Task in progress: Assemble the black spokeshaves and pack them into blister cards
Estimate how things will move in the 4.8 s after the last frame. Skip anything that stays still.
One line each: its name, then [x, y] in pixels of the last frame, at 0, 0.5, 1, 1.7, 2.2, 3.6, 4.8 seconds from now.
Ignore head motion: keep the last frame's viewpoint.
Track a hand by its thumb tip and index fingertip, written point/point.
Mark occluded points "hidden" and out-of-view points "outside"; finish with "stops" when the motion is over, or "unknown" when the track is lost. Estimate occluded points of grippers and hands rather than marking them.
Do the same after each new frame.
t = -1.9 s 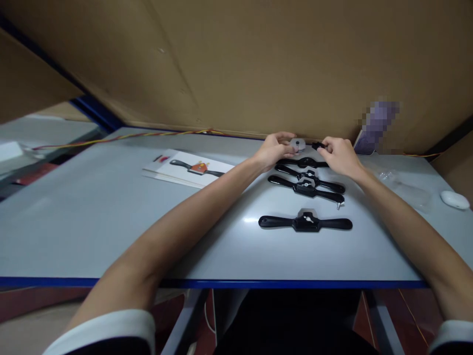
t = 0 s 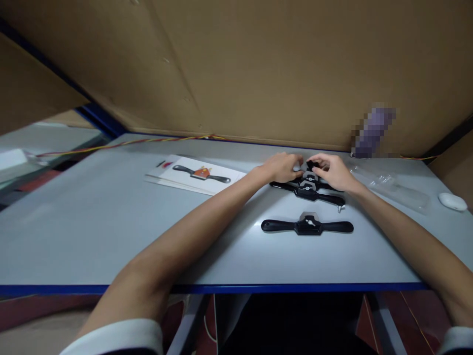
small silver thumbscrew: [341, 208] [341, 208] [341, 208] [352, 214] [353, 172] [315, 165] [307, 168]
left hand: [302, 173]/[301, 165] [303, 169]/[306, 162] [303, 174]/[304, 163] [317, 185]/[320, 183] [332, 186]/[330, 187] [301, 166]/[300, 168] [302, 170]/[304, 165]
right hand: [312, 171]/[307, 164] [313, 166]/[312, 163] [322, 161]/[320, 156] [353, 212]/[348, 218] [359, 174]/[352, 178] [307, 173]/[311, 170] [310, 168]/[306, 172]

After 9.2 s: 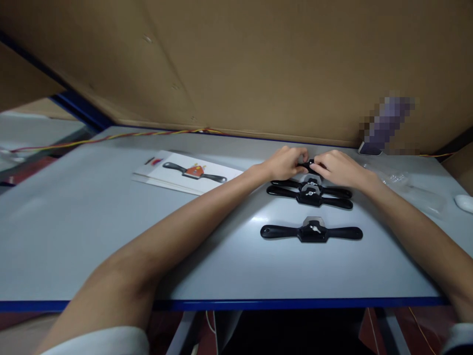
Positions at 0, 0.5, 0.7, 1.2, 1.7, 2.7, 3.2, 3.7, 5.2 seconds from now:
right hand: [313, 165]/[318, 174] [312, 163]/[309, 166] [312, 163]/[313, 166] [314, 169]/[320, 173] [315, 162]/[314, 166] [313, 160]/[314, 166] [311, 160]/[313, 161] [316, 165]/[317, 170] [362, 147]/[362, 153]

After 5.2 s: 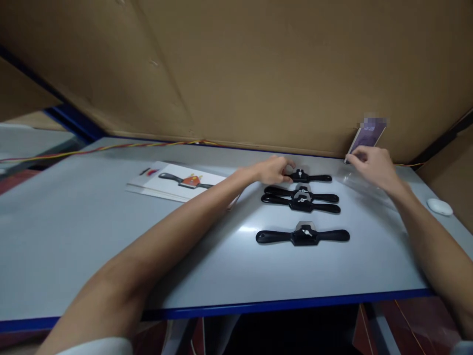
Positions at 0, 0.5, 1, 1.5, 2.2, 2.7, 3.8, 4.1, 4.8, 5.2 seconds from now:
black spokeshave: [300, 177] [300, 177] [295, 162] [292, 146] [302, 171] [303, 171] [303, 172] [303, 173] [297, 172] [297, 171]
clear plastic blister shell: [370, 185] [377, 184] [301, 142] [291, 136] [296, 166] [300, 167] stops
printed backing card: [188, 182] [188, 182] [188, 182] [188, 182] [196, 169] [218, 145] [219, 156] [217, 154] [242, 160] [255, 164]
left hand: [291, 182]/[293, 171] [275, 175]/[274, 174] [281, 163]/[271, 167] [272, 108]/[257, 96] [242, 162]/[237, 163] [264, 149]/[262, 144] [263, 155]/[258, 155] [262, 154]/[258, 156] [282, 160]/[274, 156] [299, 165]/[286, 161]
right hand: [346, 158]/[347, 163] [380, 183]/[383, 177] [308, 155]/[310, 153] [296, 163]/[296, 158] [302, 172]/[311, 176] [307, 168]/[302, 170] [305, 162]/[302, 165] [305, 162]/[302, 167] [299, 161]/[299, 164] [295, 162]/[290, 164]

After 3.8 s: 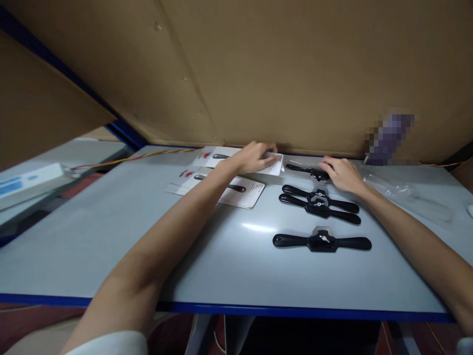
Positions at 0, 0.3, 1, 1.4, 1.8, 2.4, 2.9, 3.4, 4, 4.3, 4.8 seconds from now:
black spokeshave: [319, 174] [318, 174] [312, 174] [313, 173] [314, 173] [311, 168] hidden hidden [300, 164] stops
clear plastic blister shell: [316, 172] [316, 171] [311, 171] [313, 171] [315, 172] [314, 167] hidden hidden [300, 163] stops
clear plastic blister shell: [406, 195] [406, 195] [406, 195] [406, 195] [406, 195] [406, 195] [406, 195] [406, 195] [403, 192] [390, 176] [324, 180]
printed backing card: [238, 160] [237, 158] [258, 163] [271, 167] [270, 164] [269, 160] [289, 164] [292, 161] [296, 167] stops
left hand: [279, 157]/[274, 157] [278, 157]/[273, 158] [297, 162]/[289, 158] [314, 167]/[301, 163] [312, 165]/[296, 159] [308, 163]/[305, 161] [329, 167]/[311, 161] [314, 149]/[309, 149] [252, 186]/[255, 183] [287, 189]/[293, 188] [293, 182]/[292, 183]
right hand: [321, 164]/[318, 167] [320, 164]/[318, 168] [315, 162]/[315, 166] [311, 164]/[305, 166] [332, 175]/[321, 172] [325, 170]/[314, 165] [321, 171]/[312, 164] [321, 165]/[315, 163] [383, 189]/[378, 175] [377, 175]/[374, 169] [317, 169]/[327, 173]

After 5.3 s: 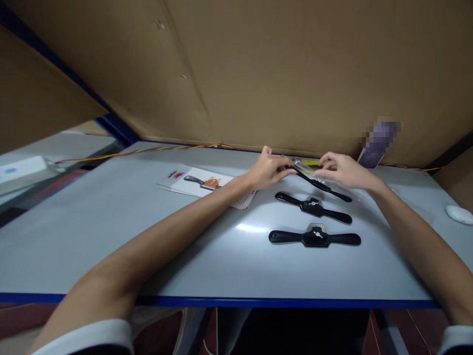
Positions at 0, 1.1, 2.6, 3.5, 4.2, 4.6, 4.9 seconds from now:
black spokeshave: [319, 184] [319, 179] [313, 181] [312, 180] [321, 176] [319, 176] [332, 177]
clear plastic blister shell: [318, 177] [315, 177] [310, 179] [315, 182] [325, 180] [324, 179] [336, 181]
printed backing card: [210, 184] [213, 188] [227, 175] [264, 178] [273, 172] [275, 176] [287, 175]
left hand: [295, 171]/[293, 170] [240, 197]/[238, 181] [261, 171]/[257, 168] [301, 179]/[283, 173] [311, 177]/[303, 166] [283, 181]/[290, 170] [300, 179]/[286, 172]
right hand: [314, 173]/[316, 170] [316, 185]/[316, 176] [315, 168]/[314, 172] [331, 182]/[322, 182] [327, 173]/[317, 174] [332, 175]/[325, 175] [329, 173]/[323, 176]

